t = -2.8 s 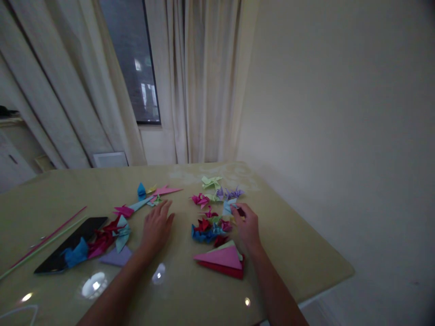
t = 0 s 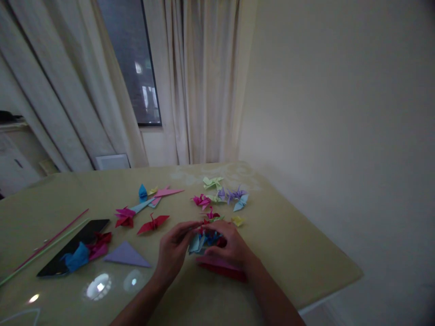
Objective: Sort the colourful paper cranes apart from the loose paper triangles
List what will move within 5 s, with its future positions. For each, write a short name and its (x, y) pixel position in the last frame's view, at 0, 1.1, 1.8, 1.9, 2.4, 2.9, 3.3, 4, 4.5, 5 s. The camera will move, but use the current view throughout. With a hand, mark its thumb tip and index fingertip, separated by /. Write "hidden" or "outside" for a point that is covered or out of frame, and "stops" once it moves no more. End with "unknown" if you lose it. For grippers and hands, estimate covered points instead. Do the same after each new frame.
light blue paper crane: (198, 242) (262, 206) (249, 204) stops
red paper crane: (153, 225) (166, 218) (187, 223) (187, 223) (203, 237) (204, 229) (224, 205) stops
dark red paper crane: (102, 240) (102, 240) (102, 240) (102, 240) (102, 240) (102, 240) (103, 236) (204, 234) (203, 228) (223, 223)
magenta paper crane: (125, 213) (125, 213) (125, 213) (125, 213) (125, 213) (125, 213) (125, 213) (125, 213) (125, 213) (151, 212)
left hand: (196, 230)/(197, 224) (170, 217)/(161, 203) (194, 227)/(186, 209) (195, 227)/(187, 210) (204, 243)/(207, 225) (199, 237)/(199, 215) (139, 219)/(133, 216) (200, 232)/(197, 230) (187, 220)/(190, 219) (146, 214)/(148, 213)
right hand: (203, 252)/(202, 228) (259, 205)/(259, 204) (255, 203)/(252, 201) (251, 202)/(249, 201) (210, 239)/(205, 223) (211, 232)/(211, 232) (231, 210)/(228, 203) (204, 243)/(203, 226) (211, 229)/(211, 229) (219, 219)/(218, 219)

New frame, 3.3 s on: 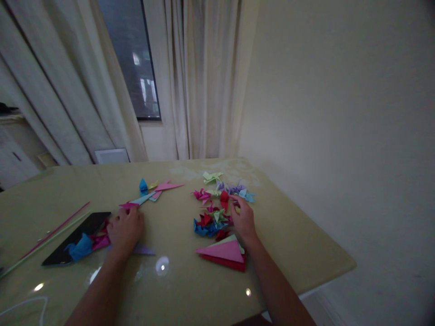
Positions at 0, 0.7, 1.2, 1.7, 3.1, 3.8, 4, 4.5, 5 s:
dark red paper crane: (105, 226) (205, 226) (204, 219) (225, 215) hidden hidden hidden hidden hidden
magenta paper crane: (129, 206) (129, 206) (129, 206) (152, 204) (232, 200) stops
red paper crane: (119, 216) (119, 216) (119, 216) (119, 216) (162, 213) (203, 219) (215, 210) stops
light blue paper triangle: (141, 199) (141, 199) (141, 199) (141, 199) (141, 199) (141, 199) (141, 199) (150, 206) (155, 211)
left hand: (140, 211)/(135, 208) (201, 224)/(198, 222) (188, 213)/(190, 212) (147, 207)/(150, 205) (165, 214)/(167, 209) (193, 218)/(193, 210) (162, 208)/(159, 199) (146, 210)/(142, 211) (152, 215)/(151, 213)
right hand: (231, 204)/(228, 197) (204, 234)/(204, 219) (212, 221)/(211, 221) (220, 212)/(218, 212) (241, 199)/(239, 201) (209, 223)/(205, 222) (221, 210)/(218, 206) (222, 208)/(223, 211) (225, 207)/(222, 210)

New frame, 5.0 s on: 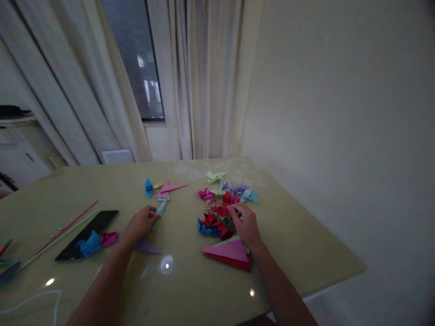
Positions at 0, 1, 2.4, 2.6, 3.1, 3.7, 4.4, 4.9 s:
light blue paper triangle: (160, 210) (228, 228) (229, 247) stops
pink paper triangle: (173, 187) (173, 187) (197, 212) (218, 228) (217, 224) (216, 225) (208, 219) (211, 222)
left hand: (157, 215)/(156, 213) (171, 205)/(168, 199) (187, 218)/(190, 218) (208, 238)/(212, 233) (202, 229)/(203, 227) (201, 232)/(205, 226) (194, 222)/(190, 222) (198, 227)/(201, 218)
right hand: (229, 206)/(226, 210) (234, 222)/(236, 222) (228, 214)/(224, 211) (225, 214)/(221, 215) (233, 209)/(232, 216) (233, 209)/(231, 211) (228, 213)/(226, 214) (228, 213)/(226, 214)

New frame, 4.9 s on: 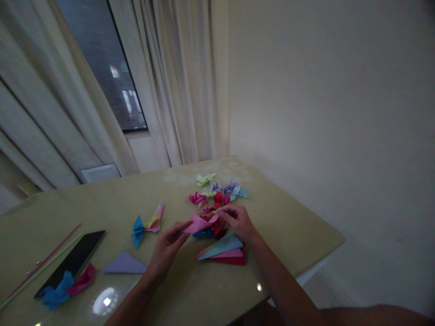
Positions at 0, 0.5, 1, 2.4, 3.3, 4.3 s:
right hand: (218, 213)/(217, 214) (217, 214)/(217, 216) (218, 213)/(218, 218) (216, 215)/(214, 221) (218, 212)/(217, 219) (218, 215)/(219, 225)

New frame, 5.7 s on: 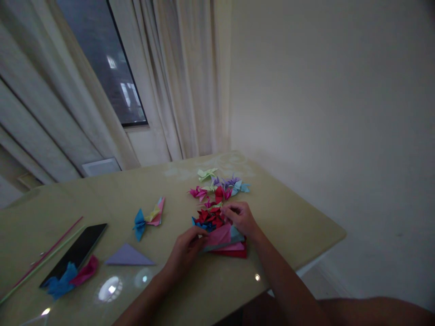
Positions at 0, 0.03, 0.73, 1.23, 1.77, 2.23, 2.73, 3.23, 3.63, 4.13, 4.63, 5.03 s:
yellow paper crane: (154, 214) (154, 214) (174, 214) (188, 214) (206, 215) (228, 204) stops
blue paper crane: (139, 224) (139, 224) (139, 224) (139, 224) (139, 224) (143, 219) (178, 216) (200, 230) (237, 187) (226, 193) (202, 187) (231, 181)
left hand: (206, 237)/(207, 238) (206, 237)/(209, 237) (167, 214)/(166, 208) (184, 218)/(187, 217) (192, 222)/(195, 215) (147, 215)/(146, 208) (186, 218)/(172, 200) (200, 228)/(195, 213) (197, 224)/(196, 209) (201, 229)/(203, 212) (200, 229)/(202, 212) (174, 213)/(173, 208)
right hand: (221, 207)/(221, 216) (221, 206)/(222, 215) (229, 196)/(228, 207) (218, 207)/(218, 213) (213, 217)/(213, 218) (233, 201)/(235, 203) (226, 201)/(227, 206) (203, 231)/(201, 230) (238, 193)/(238, 194) (228, 197)/(229, 198) (208, 190)/(208, 189) (234, 184)/(234, 186)

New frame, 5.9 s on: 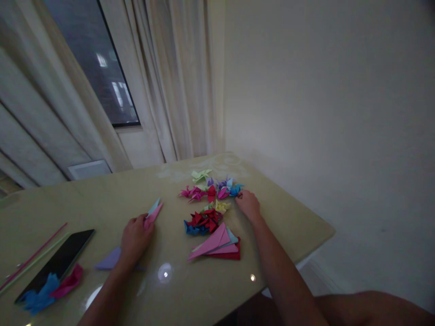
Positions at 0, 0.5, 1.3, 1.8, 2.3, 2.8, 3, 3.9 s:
pink paper triangle: (153, 216) (158, 208) (180, 218) (169, 232) (215, 241) stops
light blue paper triangle: (154, 206) (154, 206) (154, 206) (154, 206) (154, 206) (157, 211) (166, 212) (181, 235)
left hand: (150, 219)/(146, 215) (155, 216)/(154, 211) (177, 221)/(175, 215) (184, 226)/(189, 225) (203, 244)/(207, 230) (153, 220)/(154, 221) (160, 215)/(161, 215) (190, 237)/(193, 219)
right hand: (237, 199)/(236, 198) (232, 189)/(232, 188) (198, 213)/(201, 213) (197, 213)/(198, 216) (206, 199)/(208, 204) (210, 196)/(212, 203) (208, 197)/(210, 203) (195, 219)/(198, 222)

